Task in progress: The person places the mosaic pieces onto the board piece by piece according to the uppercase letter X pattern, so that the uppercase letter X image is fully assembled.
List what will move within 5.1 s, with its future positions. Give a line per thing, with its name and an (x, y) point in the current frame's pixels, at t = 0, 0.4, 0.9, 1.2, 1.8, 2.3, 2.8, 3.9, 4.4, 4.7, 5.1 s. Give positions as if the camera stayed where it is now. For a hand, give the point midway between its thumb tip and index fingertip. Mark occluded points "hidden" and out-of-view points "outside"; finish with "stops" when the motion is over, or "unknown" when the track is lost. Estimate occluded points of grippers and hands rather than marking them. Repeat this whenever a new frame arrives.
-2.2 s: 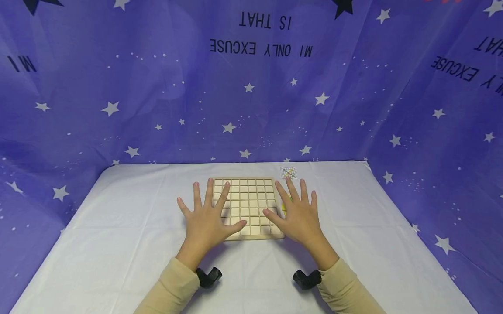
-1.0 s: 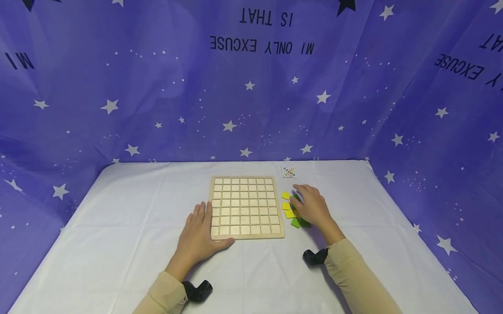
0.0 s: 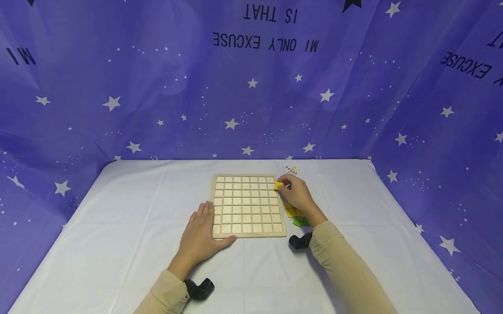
yellow square tile: (278, 185) (264, 185) stops
yellow square tile: (288, 205) (288, 205) (288, 205) (288, 205) (288, 205) (289, 204) (271, 190) (254, 192) stops
right hand: (277, 185) (262, 184) (261, 184) (261, 187) (283, 191) (286, 205) (268, 192) (252, 194) (268, 193) (299, 199) (310, 212)

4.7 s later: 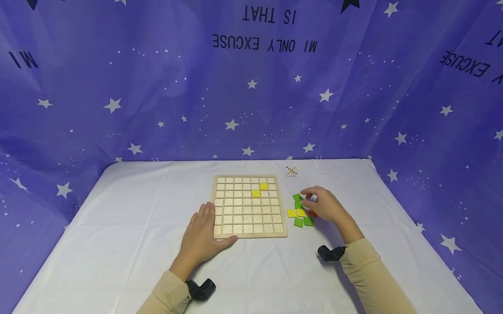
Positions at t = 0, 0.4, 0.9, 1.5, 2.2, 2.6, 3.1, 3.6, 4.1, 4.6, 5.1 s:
orange square tile: (313, 214) (313, 212) (304, 199) (255, 199) (246, 201) stops
yellow square tile: (292, 213) (292, 213) (292, 213) (292, 213) (292, 213) (292, 212) (292, 211) (292, 211) (278, 202) (241, 206) (238, 206)
right hand: (300, 199) (311, 212) (301, 201) (253, 200) (244, 201) (250, 202) (281, 206) (287, 214) (272, 205) (235, 209) (231, 209)

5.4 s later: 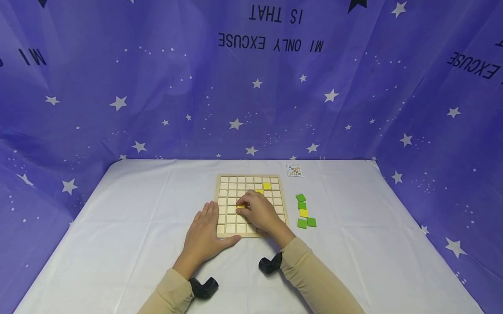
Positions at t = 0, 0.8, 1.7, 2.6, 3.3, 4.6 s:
yellow square tile: (303, 213) (303, 213) (303, 211) (245, 210) (230, 217) (230, 218)
right hand: (234, 210) (256, 207) (303, 213) (242, 213) (226, 219) (298, 194)

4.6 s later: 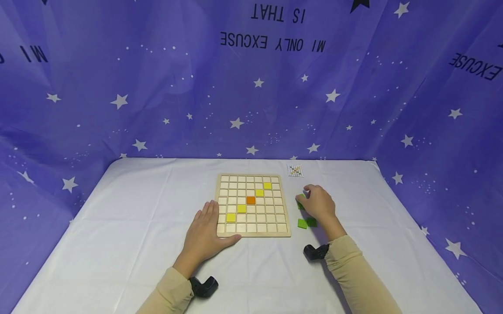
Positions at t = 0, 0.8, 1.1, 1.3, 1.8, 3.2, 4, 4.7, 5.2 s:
green square tile: (300, 196) (287, 189) (265, 187) (251, 187) (235, 184) stops
right hand: (299, 194) (286, 189) (263, 186) (250, 186) (234, 184) (231, 185) (249, 186) (300, 201) (302, 205)

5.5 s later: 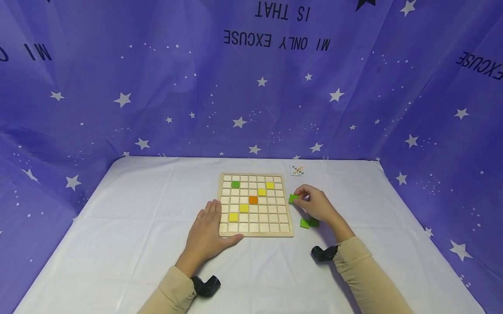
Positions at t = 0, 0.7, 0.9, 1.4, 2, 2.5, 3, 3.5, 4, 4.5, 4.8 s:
green square tile: (293, 199) (250, 191) (245, 191) stops
green square tile: (305, 223) (305, 223) (305, 223) (305, 223) (305, 223) (305, 223) (305, 222) (304, 221) (280, 212) (263, 208) (262, 209)
right hand: (293, 199) (248, 191) (244, 191) (242, 192) (253, 192) (289, 202) (302, 223) (303, 223) (280, 212) (262, 208) (261, 211)

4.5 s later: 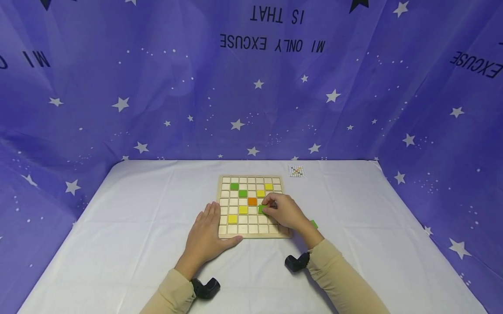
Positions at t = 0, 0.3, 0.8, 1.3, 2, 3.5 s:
green square tile: (314, 224) (314, 224) (313, 225) (311, 225) (289, 216) (271, 219)
right hand: (261, 209) (259, 212) (280, 215) (309, 224) (290, 216) (272, 222)

